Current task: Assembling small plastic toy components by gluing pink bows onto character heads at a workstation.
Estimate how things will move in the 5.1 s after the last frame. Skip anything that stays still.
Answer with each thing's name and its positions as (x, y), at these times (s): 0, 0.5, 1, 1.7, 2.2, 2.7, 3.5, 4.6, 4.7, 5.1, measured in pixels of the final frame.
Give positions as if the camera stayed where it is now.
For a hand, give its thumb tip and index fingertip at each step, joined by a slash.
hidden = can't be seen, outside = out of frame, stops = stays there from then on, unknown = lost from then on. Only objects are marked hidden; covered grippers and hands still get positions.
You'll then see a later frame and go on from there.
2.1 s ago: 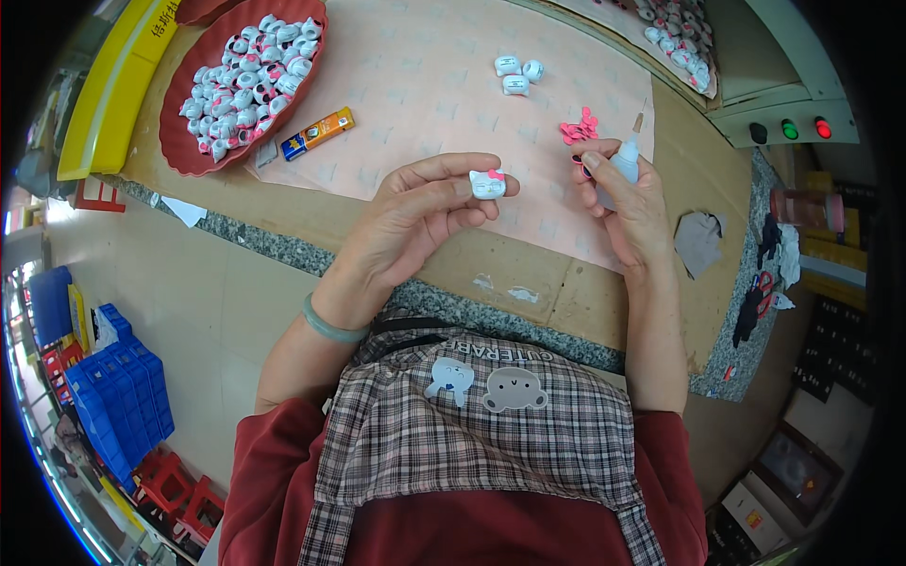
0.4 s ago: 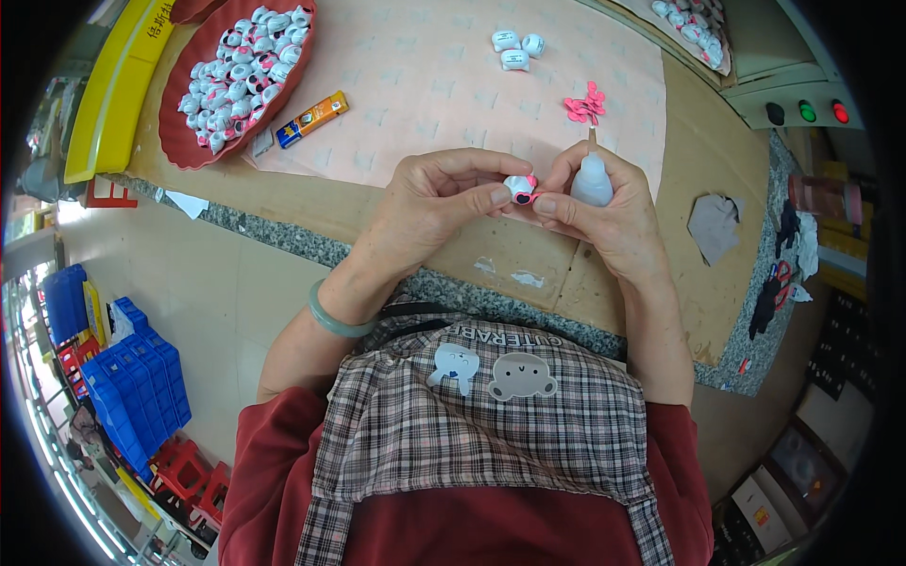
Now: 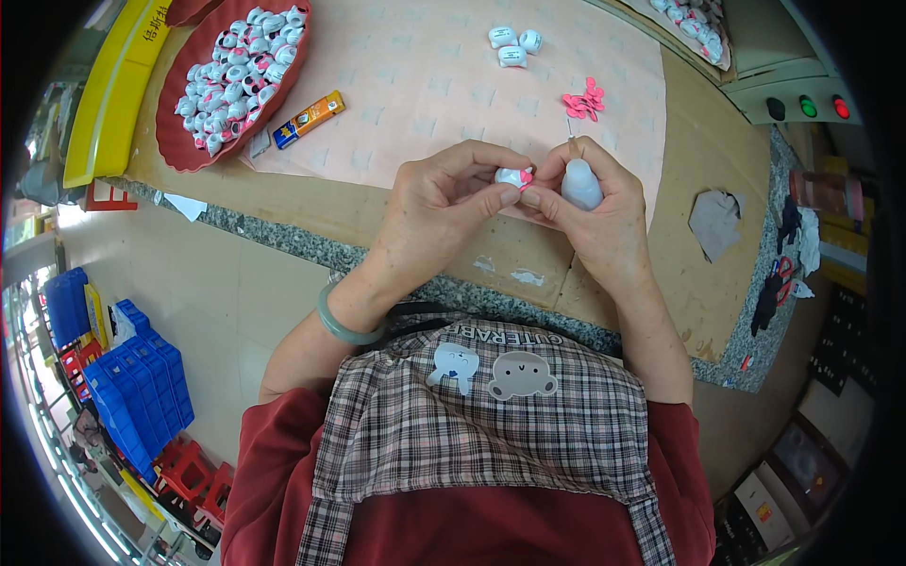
translucent glue bottle: (580, 183) (576, 185) (571, 178) (594, 175) (584, 179) (591, 173) hidden (652, 160) (656, 157) (656, 149)
white toy cat head: (512, 178) (510, 176) (507, 176) (509, 174) (517, 172) (505, 156) hidden hidden hidden hidden
white toy cat head: (512, 57) (512, 57) (512, 57) (512, 57) (512, 57) (512, 57) hidden (517, 134) (521, 139) (524, 145)
left hand: (516, 188)/(526, 164) (511, 189)/(519, 166) (503, 183)/(512, 163) (494, 178)/(518, 149) (504, 175)/(519, 141) (481, 157)/(488, 122) (513, 71)/(516, 50) (502, 141)/(524, 101) (507, 149)/(529, 108) (510, 154)/(530, 113)
right hand: (529, 190)/(547, 177) (523, 185)/(536, 169) (521, 181)/(531, 167) (541, 186)/(545, 165) (538, 176)/(532, 163) (545, 165)/(542, 155) unknown

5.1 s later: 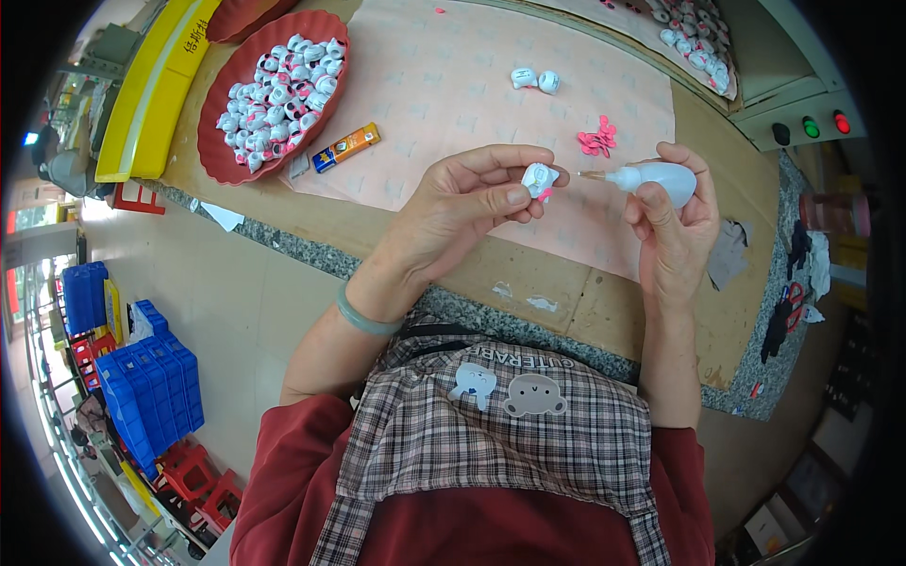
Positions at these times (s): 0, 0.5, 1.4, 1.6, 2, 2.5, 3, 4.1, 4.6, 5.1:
translucent glue bottle: (658, 183) (659, 184) (654, 208) (652, 208) (650, 206) (644, 205) (642, 207) (650, 206) (643, 205) (672, 174)
white toy cat head: (539, 181) (539, 181) (542, 181) (540, 181) (534, 179) (530, 178) (537, 183) (525, 179) (530, 179) (520, 178)
right hand: (643, 182)/(660, 147) (641, 184)/(663, 145) (651, 213)/(677, 158) (649, 211)/(674, 155) (640, 209)/(669, 157) (632, 210)/(663, 157) (643, 208)/(664, 155) (649, 208)/(671, 155) (644, 205)/(661, 151) (663, 172)/(672, 141)

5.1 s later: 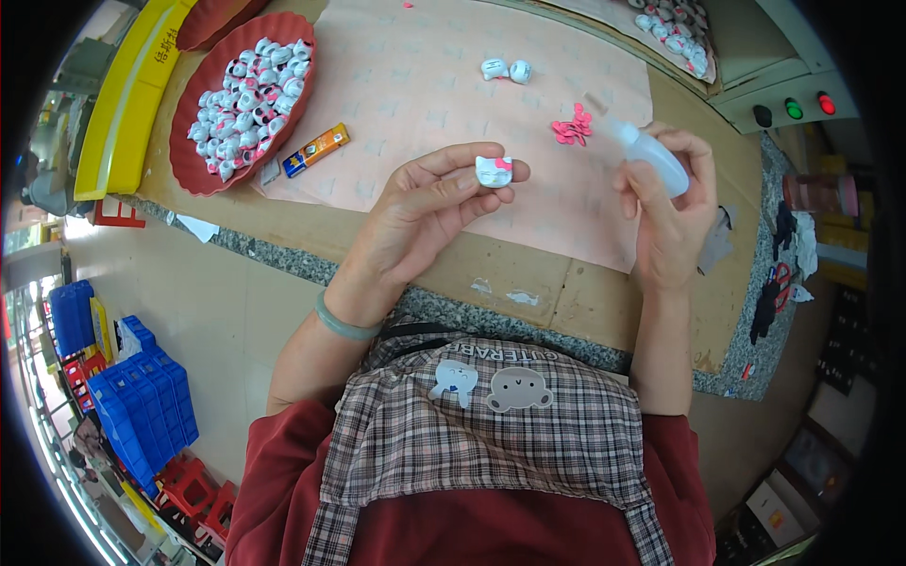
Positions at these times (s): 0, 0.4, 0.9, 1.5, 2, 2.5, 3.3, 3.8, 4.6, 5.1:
translucent glue bottle: (653, 160) (638, 155) (607, 150) (621, 165) (608, 157) (561, 174) (572, 179) (601, 169) (576, 191) (564, 206)
white toy cat head: (494, 171) (484, 173) (486, 179) (491, 180) (402, 137) (405, 139) (410, 143) (492, 184) (504, 196) (499, 193)
pink toy sunglasses: hidden hidden (574, 140) (579, 172) (543, 174) (540, 175) (535, 175) (549, 172) (511, 205) (510, 199)
left hand: (475, 176)/(500, 147) (464, 176)/(490, 149) (465, 182)/(492, 155) (471, 181)/(499, 157) (382, 147)/(406, 116) unknown
right hand: (643, 159)/(652, 126) (608, 153)/(614, 137) (592, 147)/(595, 134) (600, 173)/(595, 161) (584, 163)/(581, 150) (544, 178)/(561, 164) (554, 180)/(553, 168) (563, 172)/(564, 163) (526, 204)/(529, 201) (517, 205)/(530, 194)

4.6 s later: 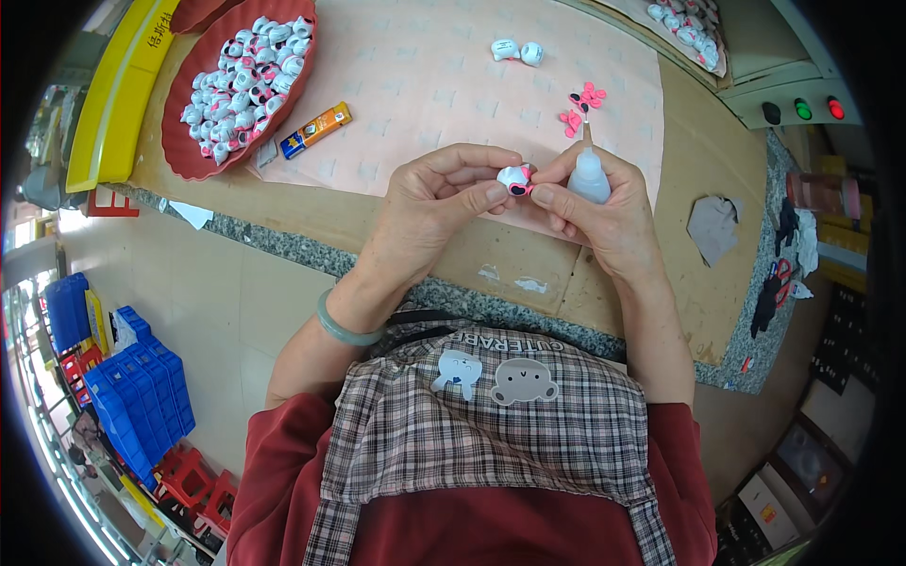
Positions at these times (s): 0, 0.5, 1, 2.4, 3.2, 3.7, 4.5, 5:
translucent glue bottle: (589, 177) (576, 192) (576, 185) (584, 165) (579, 161) (583, 165) (608, 157) (608, 160)
white toy cat head: (514, 180) (509, 177) (514, 168) (525, 162) (522, 157) (418, 122) hidden hidden
white toy cat head: (504, 50) (504, 50) (504, 50) (504, 50) (504, 50) (504, 50) (511, 51) (495, 109)
pink toy sunglasses: (521, 190) (520, 183) (527, 170) hidden hidden hidden hidden hidden
left hand: (505, 187)/(515, 159) (511, 188)/(517, 155) (513, 179)/(528, 156) (516, 178)/(526, 157) (522, 171)/(532, 153) (420, 139)/(421, 103) (505, 58)/(521, 27) (473, 91)/(508, 81)
right hand: (537, 189)/(540, 185) (527, 189)/(541, 179) (531, 177)/(548, 165) (539, 161)/(555, 158) (534, 159)/(553, 156) (541, 165)/(543, 152) (567, 153)/(567, 140) (611, 139)/(598, 108)

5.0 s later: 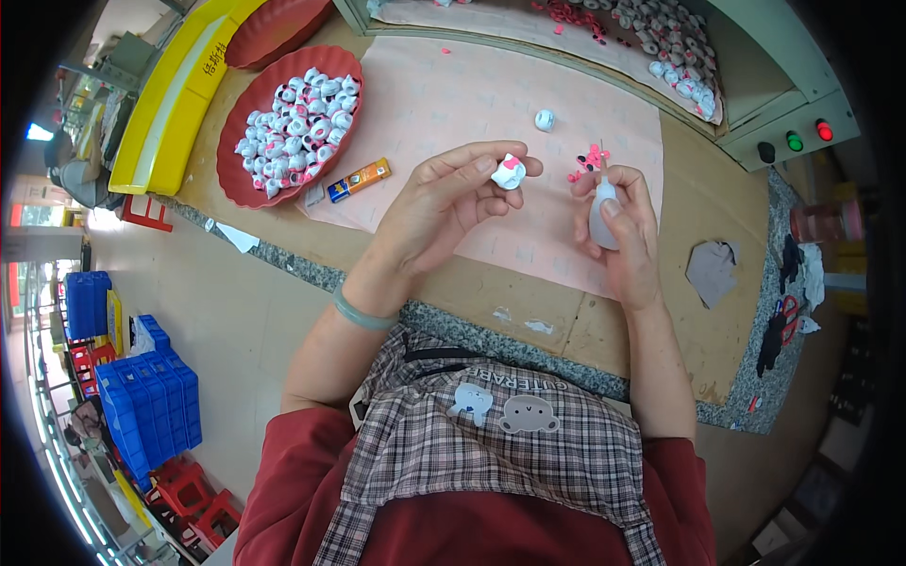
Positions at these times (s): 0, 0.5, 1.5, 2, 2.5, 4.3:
translucent glue bottle: (604, 214) (637, 200) (632, 231) stops
white toy cat head: (508, 173) (523, 203) (530, 213) (525, 210) (520, 207) (514, 206)
left hand: (490, 158)/(520, 148) (497, 191)/(530, 168) (514, 213)/(531, 192) unknown
right hand: (606, 196)/(598, 168) (638, 194)/(640, 163) (632, 234)/(654, 182) (629, 235)/(651, 185) (627, 234)/(649, 186) (622, 236)/(645, 188)

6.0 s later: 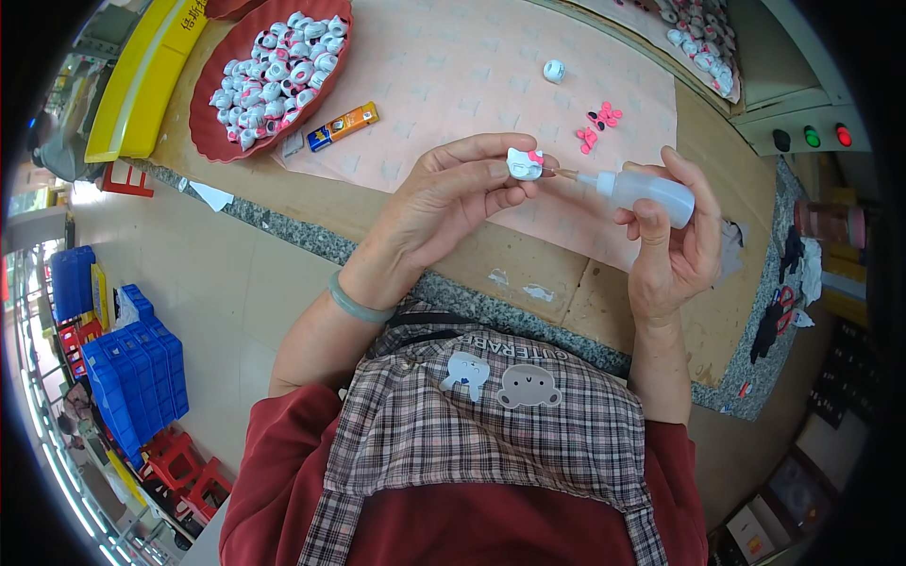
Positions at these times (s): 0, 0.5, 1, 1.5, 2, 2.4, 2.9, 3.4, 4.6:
translucent glue bottle: (648, 197) (665, 165) (638, 159) (623, 142) (608, 175) (600, 180) (593, 186) (597, 181) (610, 187)
white toy cat head: (525, 164) (519, 164) (515, 172) (520, 169) (526, 166) (533, 170) (529, 168) (530, 171) (536, 180)
pink toy sunglasses: hidden hidden (588, 138) (585, 135) (563, 166) (566, 170) (555, 171) (550, 165) (549, 194)
right hand: (646, 198)/(672, 151) (657, 165)/(672, 130) (607, 155)/(617, 140) (596, 143)/(604, 135) (570, 182)/(574, 167) (559, 182)/(568, 162) (557, 183)/(563, 164) (557, 180)/(556, 155) (570, 192)/(570, 189)

